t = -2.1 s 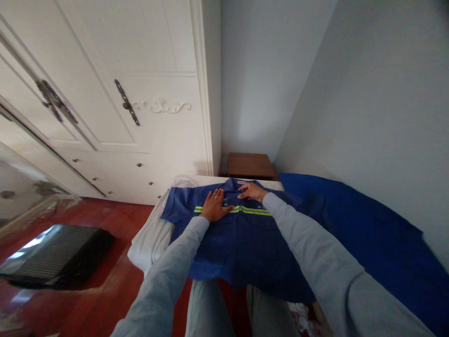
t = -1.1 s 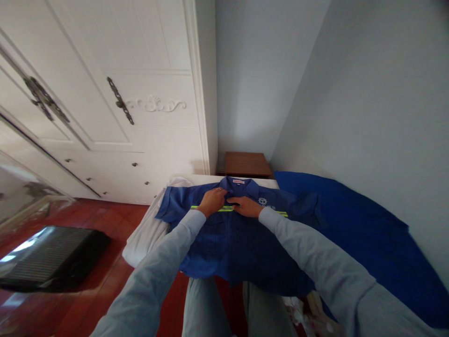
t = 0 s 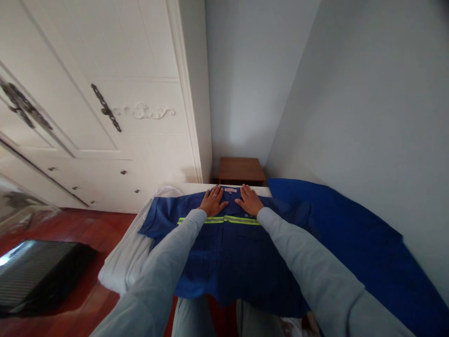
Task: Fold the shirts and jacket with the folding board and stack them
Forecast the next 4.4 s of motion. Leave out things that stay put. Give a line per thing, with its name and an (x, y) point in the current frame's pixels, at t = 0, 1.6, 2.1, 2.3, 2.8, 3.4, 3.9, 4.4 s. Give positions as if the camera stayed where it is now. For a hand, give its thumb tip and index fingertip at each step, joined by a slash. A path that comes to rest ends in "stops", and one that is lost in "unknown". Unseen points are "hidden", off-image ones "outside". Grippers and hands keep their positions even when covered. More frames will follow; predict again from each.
left hand: (227, 202)/(224, 189) (161, 203)/(157, 205) (156, 203)/(150, 203) unknown
right hand: (236, 200)/(240, 188) (300, 201)/(304, 201) (310, 201)/(313, 204) (314, 204)/(317, 208) (315, 241)/(317, 232) (317, 245)/(318, 234) (312, 233)/(316, 231) (319, 246)/(324, 237)

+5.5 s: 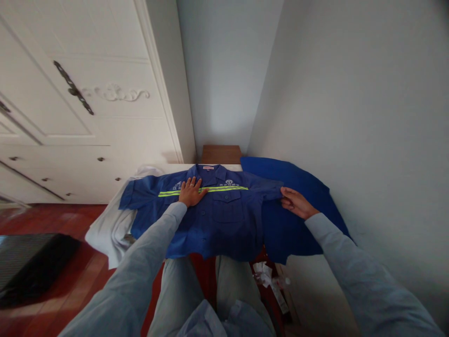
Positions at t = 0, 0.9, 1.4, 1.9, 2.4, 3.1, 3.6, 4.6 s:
right hand: (280, 191)/(284, 194) (272, 201)/(281, 203) (276, 202)/(285, 205) (276, 199)/(290, 203) (284, 196)/(286, 194) (248, 186)/(250, 178) (245, 185)/(249, 178) (228, 184)/(232, 177)

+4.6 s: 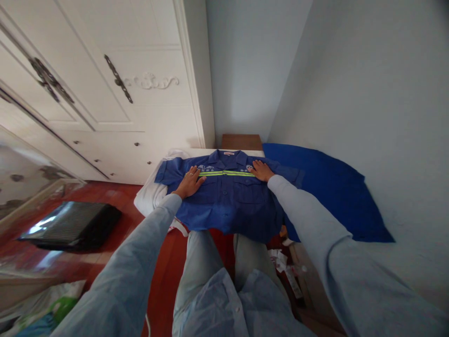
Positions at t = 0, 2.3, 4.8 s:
blue short-sleeved work shirt with reflective stripe: (222, 191) (224, 206) hidden
left hand: (205, 177)/(201, 169) (166, 245)/(167, 250) (250, 185)/(248, 176)

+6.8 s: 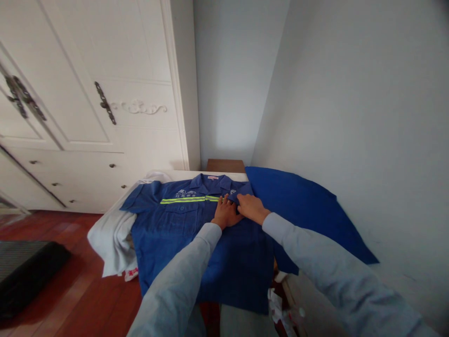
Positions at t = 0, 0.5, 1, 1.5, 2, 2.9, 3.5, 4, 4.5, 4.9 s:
left hand: (244, 213)/(237, 203) (238, 200)/(230, 186) (244, 209)/(240, 199) (250, 214)/(240, 200) (252, 218)/(240, 199) (252, 214)/(241, 200) (248, 213)/(241, 199) (242, 209)/(238, 201) (148, 201)/(143, 195) (139, 199)/(133, 200)
right hand: (241, 205)/(240, 201) (252, 202)/(250, 194) (252, 199)/(246, 199) (244, 194)/(245, 187) (259, 224)/(253, 212) (266, 215)/(264, 212) (241, 196)/(243, 188) (242, 197)/(245, 190) (244, 198)/(245, 191) (231, 196)/(229, 184)

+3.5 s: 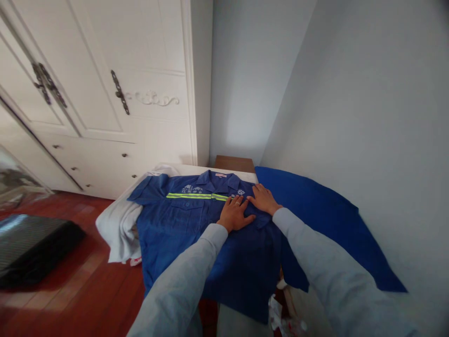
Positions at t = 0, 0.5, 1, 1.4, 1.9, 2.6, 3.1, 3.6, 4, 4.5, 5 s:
blue short-sleeved work shirt with reflective stripe: (207, 227) (207, 227) (210, 233) (209, 233) (199, 232) (199, 238) (202, 238) (200, 234) (205, 229) stops
left hand: (256, 216)/(248, 200) (249, 211)/(246, 203) (155, 193)/(150, 188) (146, 190)/(141, 191) (144, 181)/(147, 181) (173, 214)/(174, 205) (151, 214)/(158, 208) (142, 217)/(152, 205) (145, 212)/(153, 208) (150, 216)/(158, 209) (162, 222)/(167, 211)
right hand: (248, 197)/(251, 189) (249, 198)/(253, 191) (251, 199)/(253, 191) (238, 196)/(237, 183) (168, 200)/(170, 192) (187, 183)/(185, 188) (187, 196)/(189, 194) unknown

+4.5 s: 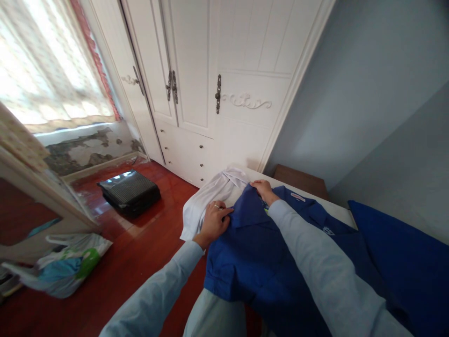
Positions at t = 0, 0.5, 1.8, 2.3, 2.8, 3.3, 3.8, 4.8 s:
left hand: (227, 216)/(234, 210) (239, 227)/(242, 217) (229, 224)/(236, 205) (227, 224)/(230, 197) (228, 224)/(235, 204) (244, 222)/(241, 208) stops
right hand: (248, 183)/(252, 183) (248, 184)/(250, 178) (252, 224)/(250, 220) (256, 219)/(257, 220) (265, 216)/(255, 215) (240, 208)/(235, 199) (242, 195)/(243, 184) (248, 190)/(255, 177)

